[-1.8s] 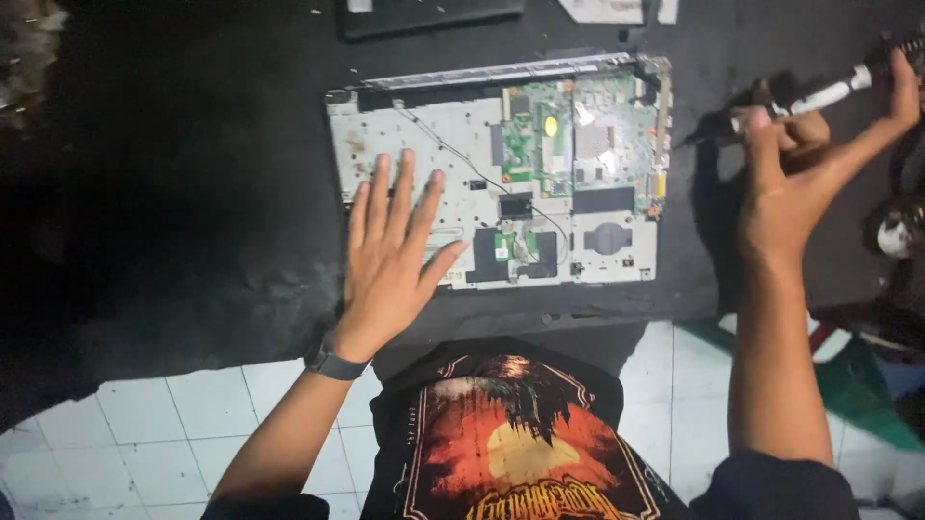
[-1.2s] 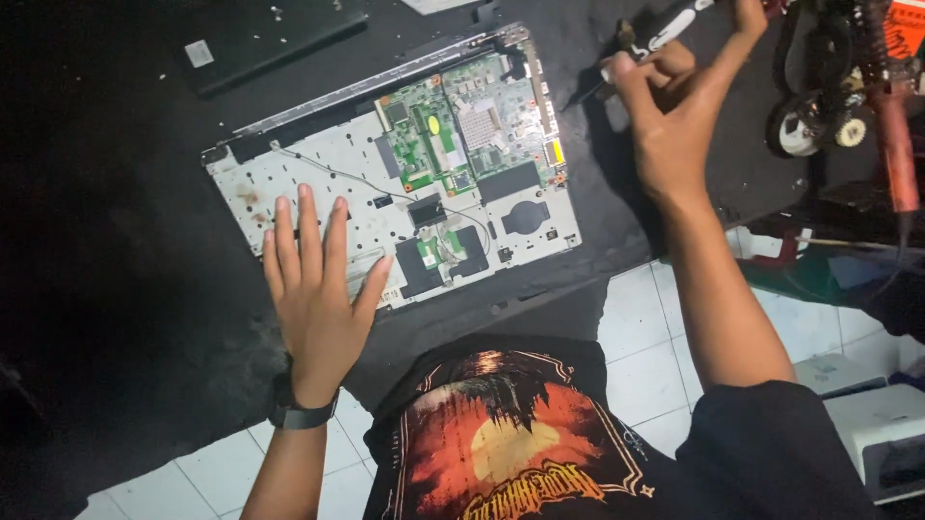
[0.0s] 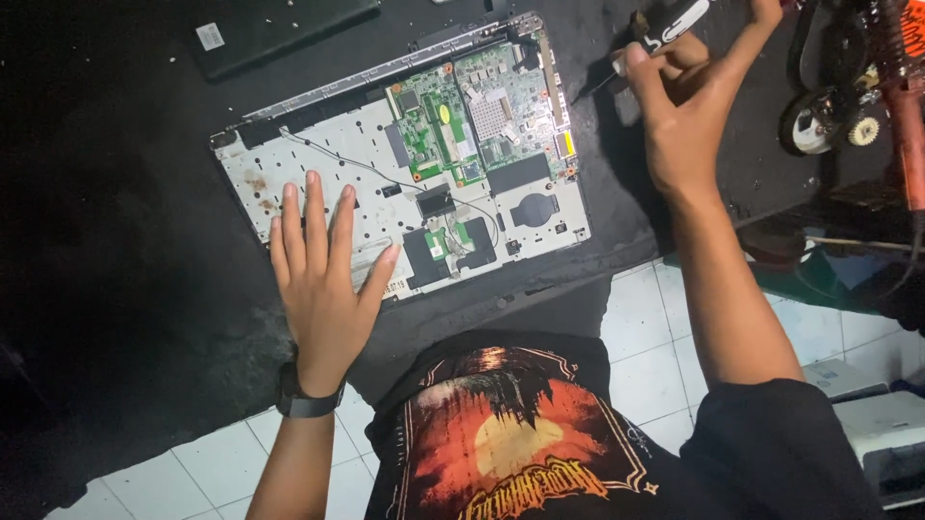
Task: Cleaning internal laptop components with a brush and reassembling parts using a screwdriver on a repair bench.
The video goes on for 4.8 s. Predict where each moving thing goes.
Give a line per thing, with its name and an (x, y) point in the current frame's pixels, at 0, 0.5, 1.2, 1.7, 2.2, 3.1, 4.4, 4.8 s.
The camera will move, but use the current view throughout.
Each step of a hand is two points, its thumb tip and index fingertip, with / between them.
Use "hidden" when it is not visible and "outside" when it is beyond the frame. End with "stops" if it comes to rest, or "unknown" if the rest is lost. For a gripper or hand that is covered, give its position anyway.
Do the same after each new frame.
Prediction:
black and white screwdriver: (665, 33) (662, 35) (652, 35) (669, 30) (667, 35) (664, 43) outside outside
left hand: (396, 247)/(352, 188) (396, 244)/(351, 185) (391, 241)/(343, 185) (390, 245)/(337, 188) stops
right hand: (637, 50)/outside (640, 50)/outside (636, 48)/outside (638, 45)/outside (636, 46)/outside (645, 46)/outside outside outside

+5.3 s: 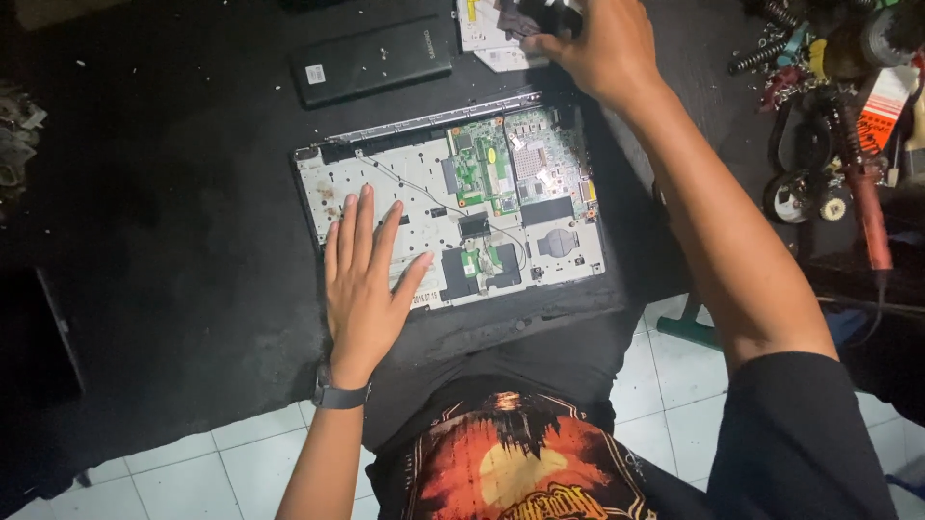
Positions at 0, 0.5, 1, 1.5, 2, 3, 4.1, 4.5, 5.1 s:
black and white screwdriver: (567, 17) (580, 65) (603, 149) (636, 163) (606, 178) stops
wooden-handled brush: (675, 180) (675, 180) (675, 180) (675, 180) (662, 131) (560, 276) (521, 239) (562, 209) (536, 282)
long thin L-shaped black plastic piece: (536, 62) (525, 67) (503, 222) (463, 272) (464, 262) (475, 259) (458, 226) (470, 226) (481, 231)
short wide L-shaped black speaker module: hidden hidden (497, 151) (474, 203) stops
left hand: (429, 256)/(402, 202) (425, 261)/(402, 204) (489, 252)/(472, 193) (441, 268)/(423, 250) (449, 260)/(427, 266) (460, 255)/(452, 243) (480, 260)/(457, 225) (466, 268)/(460, 252) (445, 267)/(444, 234)
right hand: (527, 46)/outside outside/(592, 12) (545, 142)/(543, 160) (602, 176)/(629, 144) (641, 146)/(694, 143) (607, 233)/(616, 214) (507, 241)/(510, 226) (597, 166)/(571, 154) (507, 289)/(511, 303)

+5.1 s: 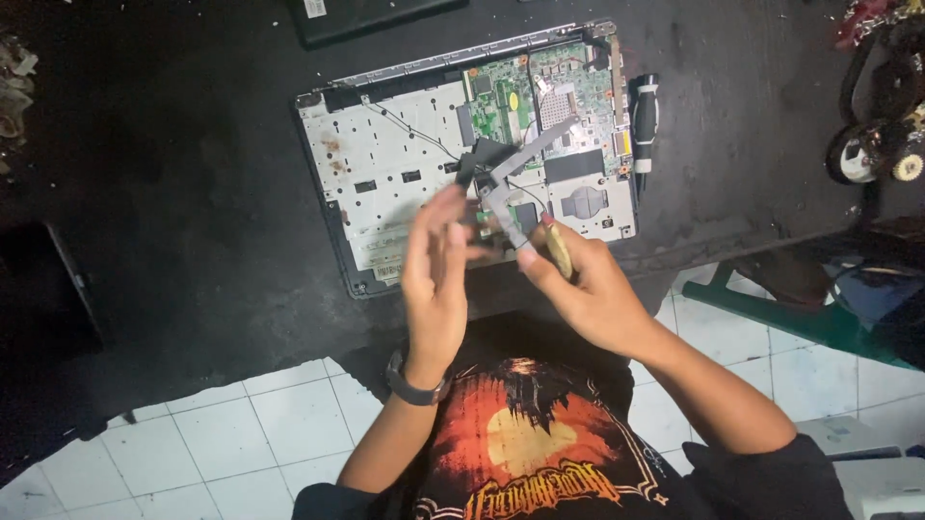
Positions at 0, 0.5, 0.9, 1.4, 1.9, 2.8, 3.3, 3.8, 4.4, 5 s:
wooden-handled brush: (558, 248) (584, 229) (627, 182) (568, 241) (577, 229) (574, 207) (578, 213) (553, 186) (737, 264) (589, 257)
long thin L-shaped black plastic piece: (499, 188) (478, 200) (483, 209) (452, 195) (457, 198) (481, 204) (451, 203) (440, 205) (471, 244) (477, 210)
left hand: (457, 228)/(458, 191) (486, 236)/(489, 219) (496, 234)/(502, 199) (468, 212)/(478, 177) (470, 223)/(471, 186) (486, 234)/(495, 230) (460, 224)/(469, 192) (457, 221)/(460, 215) (458, 247)/(467, 228) (479, 241)/(466, 204)
right hand: (525, 252)/(529, 267) (594, 236)/(575, 228) (593, 217)/(585, 204) (576, 232)/(556, 240) (587, 227)/(571, 218) (575, 206)/(578, 212) (582, 214)/(565, 218) (560, 161)/(542, 194) (805, 251)/(773, 253) (595, 258)/(579, 247)

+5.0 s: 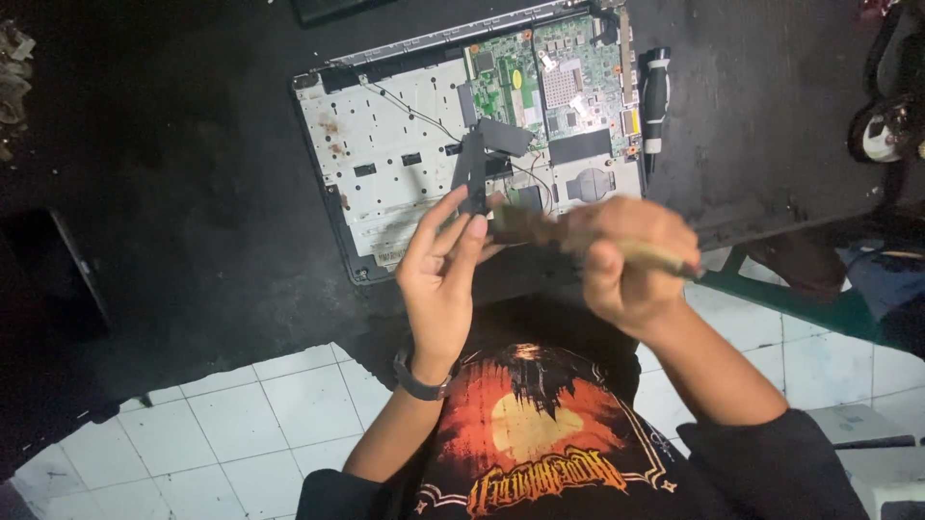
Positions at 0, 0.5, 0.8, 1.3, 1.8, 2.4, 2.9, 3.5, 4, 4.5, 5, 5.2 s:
wooden-handled brush: (593, 243) (566, 168) (538, 205) outside (698, 70) stops
long thin L-shaped black plastic piece: (476, 195) (468, 197) (467, 202) (368, 235) (340, 247) (340, 242) (344, 237) (339, 225) stops
short wide L-shaped black speaker module: (496, 137) (496, 137) (496, 137) (496, 137) (496, 137) (496, 137) (496, 137) (480, 143) (481, 140) (603, 210) (640, 259) (619, 238)
left hand: (477, 226)/(464, 189) (470, 233)/(456, 194) (474, 237)/(458, 205) (373, 271)/(361, 242) (336, 279)/(310, 243) (299, 259)/(304, 231) (330, 271)/(328, 236) (361, 266)/(331, 236) (362, 268)/(333, 236) (354, 263)/(323, 215) (651, 276)/(654, 215) (634, 237)/(623, 220)
right hand: (597, 243)/(582, 232) (567, 167)/(577, 166) (515, 208)/(520, 190) (700, 16)/outside (420, 279)/(401, 263) (409, 277)/(399, 272) (423, 275)/(407, 272) (486, 146)/(501, 121) (489, 149)/(507, 124) (639, 203)/(638, 200) (636, 276)/(641, 282) (668, 258)/(651, 262)

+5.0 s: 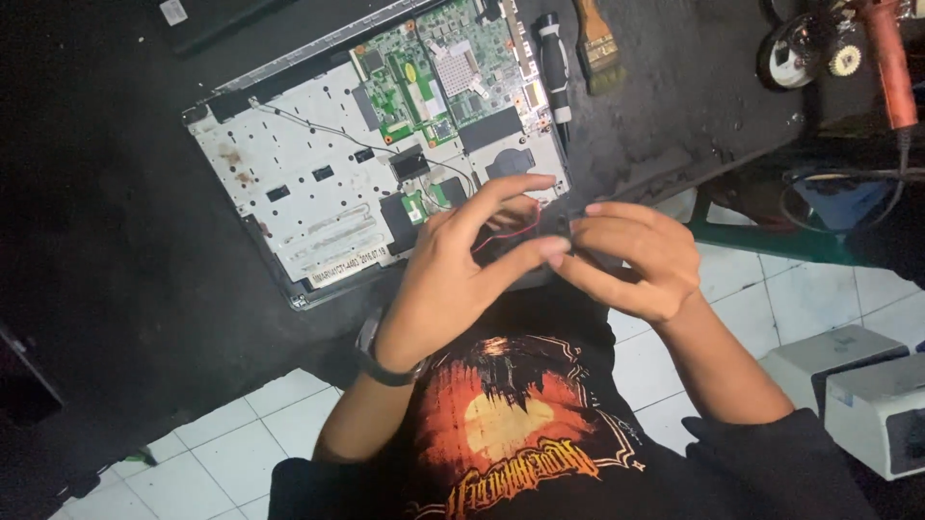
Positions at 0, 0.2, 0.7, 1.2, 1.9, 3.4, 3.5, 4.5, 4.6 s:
short wide L-shaped black speaker module: (567, 231) (544, 214) (547, 194) (561, 170) (564, 130) (552, 133) (551, 133) (542, 148) (541, 147)
left hand: (558, 249)/(551, 186) (536, 213)/(525, 197) (526, 190)/(530, 182) (537, 181)/(535, 181) (523, 176)/(521, 167) (523, 177)/(517, 157) (522, 177)/(516, 157) (525, 178)/(521, 139) (528, 180)/(524, 140)
right hand: (555, 251)/(559, 256) (585, 226)/(567, 233) (571, 199)/(588, 161) (562, 171)/(558, 157) (564, 141)/(561, 143) (547, 135)/(561, 144) (552, 135)/(550, 134) stops

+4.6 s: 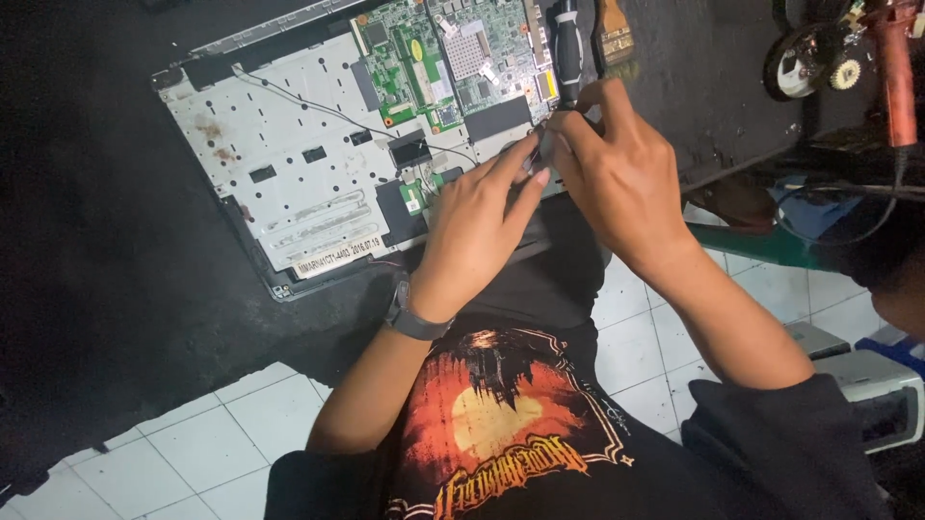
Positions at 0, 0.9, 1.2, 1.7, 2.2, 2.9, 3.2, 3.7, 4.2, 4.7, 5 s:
short wide L-shaped black speaker module: (551, 142) (550, 142) (551, 138) (550, 139) (575, 155) (555, 168) (555, 166) (553, 164) (554, 176) stops
left hand: (541, 177)/(537, 134) (543, 179)/(538, 129) (541, 178)/(534, 127) (541, 176)/(535, 128) (531, 198)/(534, 166) (524, 201)/(525, 161) (520, 203)/(524, 157) (525, 202)/(526, 154) (453, 274)/(457, 226) (381, 318)/(384, 297) (306, 252)/(303, 244)
right hand: (561, 130)/(562, 126) (556, 130)/(563, 121) (562, 131)/(555, 113) (557, 126)/(558, 113) (585, 138)/(586, 111) (564, 138)/(596, 123) (563, 138)/(598, 124) (553, 148)/(593, 137) (623, 125)/(644, 130) (548, 51)/(563, 40) (576, 70)/(594, 14)

